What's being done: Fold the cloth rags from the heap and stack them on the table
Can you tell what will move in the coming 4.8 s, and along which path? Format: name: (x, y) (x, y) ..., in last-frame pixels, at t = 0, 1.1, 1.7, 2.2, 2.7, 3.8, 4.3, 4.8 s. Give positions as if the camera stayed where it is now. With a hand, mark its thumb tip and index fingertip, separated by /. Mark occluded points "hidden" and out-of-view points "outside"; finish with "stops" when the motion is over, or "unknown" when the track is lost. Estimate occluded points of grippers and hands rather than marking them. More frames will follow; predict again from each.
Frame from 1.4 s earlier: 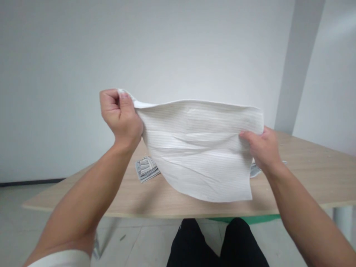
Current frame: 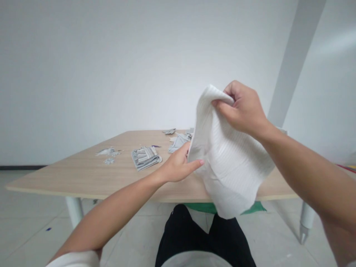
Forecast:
white ribbed cloth rag: (229, 156) (201, 204) (206, 224) (213, 224) (207, 212) (210, 192) (211, 200) (206, 215)
left hand: (203, 163)/(204, 147) (187, 196)/(195, 181) (177, 178)/(182, 168) (184, 183)/(189, 164) (191, 203)/(199, 185) (171, 188)/(174, 179) (166, 195)/(170, 190) (163, 197)/(165, 184)
right hand: (218, 103)/(223, 104) (208, 147)/(214, 151) (226, 200)/(215, 202) (239, 222)/(232, 219) unknown

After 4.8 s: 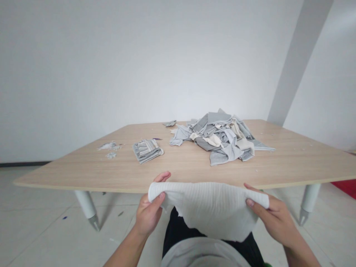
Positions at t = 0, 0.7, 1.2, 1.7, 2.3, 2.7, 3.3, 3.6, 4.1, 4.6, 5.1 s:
white ribbed cloth rag: (210, 208) (206, 206) (195, 170) (193, 168) (191, 168) (186, 168) (183, 164) (184, 163) (185, 164) stops
left hand: (165, 191)/(167, 178) (166, 195)/(177, 192) (174, 152)/(173, 152) (174, 159)/(174, 155) (175, 179)/(175, 178) (164, 181)/(170, 175) (198, 175)/(200, 176) (196, 178)/(201, 174) (198, 178)/(199, 178) (205, 178)/(204, 177) (208, 182)/(207, 181)
right hand: (248, 204)/(243, 201) (239, 201)/(231, 194) (220, 155)/(216, 152) (211, 162)/(212, 157) (211, 170)/(215, 167) (202, 170)/(206, 174) (204, 166)/(205, 170) (201, 171)/(200, 175) (205, 179)/(204, 178) (206, 178)/(204, 179) (207, 176)/(205, 180)

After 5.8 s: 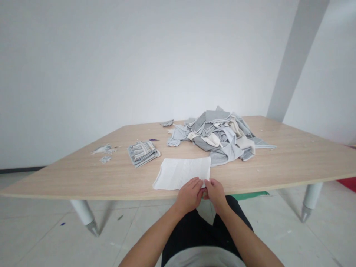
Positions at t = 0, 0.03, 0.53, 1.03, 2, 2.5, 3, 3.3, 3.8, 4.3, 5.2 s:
white ribbed cloth rag: (182, 172) (182, 173) (188, 175) (189, 180) (194, 186) (195, 190) (194, 188) (196, 185) (198, 180) (200, 171) (193, 173)
left hand: (203, 192)/(205, 184) (203, 192)/(205, 185) (174, 171)/(171, 168) (172, 167)/(170, 167) (184, 176)/(182, 172) (195, 171)/(194, 171) unknown
right hand: (205, 181)/(204, 185) (205, 182)/(205, 186) (207, 185)/(206, 189) (203, 197)/(201, 201) (223, 170)/(224, 176) (221, 168)/(219, 170) (209, 183)/(206, 179) (209, 192)/(205, 189) (215, 175)/(213, 173) (223, 171)/(218, 167) (214, 174)/(209, 163)

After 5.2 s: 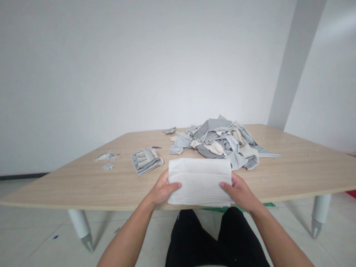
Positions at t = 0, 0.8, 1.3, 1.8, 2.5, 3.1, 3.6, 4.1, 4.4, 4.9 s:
white ribbed cloth rag: (200, 182) (196, 193) (197, 195) (196, 201) (195, 206) (196, 206) (198, 210) (170, 206) (165, 173) (148, 158)
left hand: (181, 184)/(181, 169) (185, 191)/(185, 185) (183, 198)/(184, 183) (184, 207)/(188, 201) (183, 205)/(186, 200) (183, 207)/(184, 202) (182, 210)/(184, 206) (159, 194)/(162, 193) (154, 164)/(153, 163) (147, 162)/(143, 160)
right hand: (221, 183)/(215, 171) (212, 199)/(221, 183) (218, 189)/(212, 193) (215, 195)/(211, 187) (212, 196)/(206, 191) (212, 199)/(210, 195) (214, 192)/(211, 189) (217, 185)/(221, 190) stops

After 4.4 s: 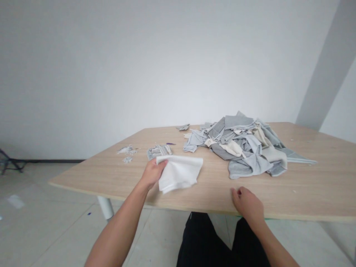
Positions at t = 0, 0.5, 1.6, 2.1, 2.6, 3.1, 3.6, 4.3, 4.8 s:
white ribbed cloth rag: (179, 172) (162, 154) (158, 150) stops
light grey cloth rag: (190, 147) (190, 147) (190, 147) (190, 147) (190, 147) (196, 136) (209, 152) (240, 189) (233, 184)
left hand: (168, 162)/(167, 160) (161, 158)/(157, 155) (162, 153)/(159, 152) (176, 155)/(175, 158) unknown
right hand: (234, 191)/(238, 197) (234, 191)/(239, 197) (234, 192)/(239, 198) (234, 192)/(238, 198) (232, 192)/(236, 200) (231, 192)/(234, 199) (231, 184)/(227, 175) (237, 162)/(233, 161) (233, 162)/(229, 161)

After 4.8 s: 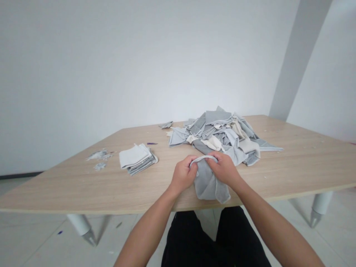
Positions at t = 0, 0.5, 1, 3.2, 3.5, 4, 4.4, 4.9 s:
light grey cloth rag: (210, 181) (203, 178) (204, 181) (192, 134) (191, 147) (195, 154) (195, 174) (195, 187)
left hand: (196, 164)/(201, 162) (191, 160)/(191, 159) (188, 162)/(189, 164) unknown
right hand: (209, 159)/(205, 159) (222, 161)/(218, 160) (222, 160)/(218, 160) (224, 114)/(221, 108) (223, 118)/(222, 118) (225, 108)/(234, 122) (213, 133)/(208, 127) (202, 145)/(201, 151)

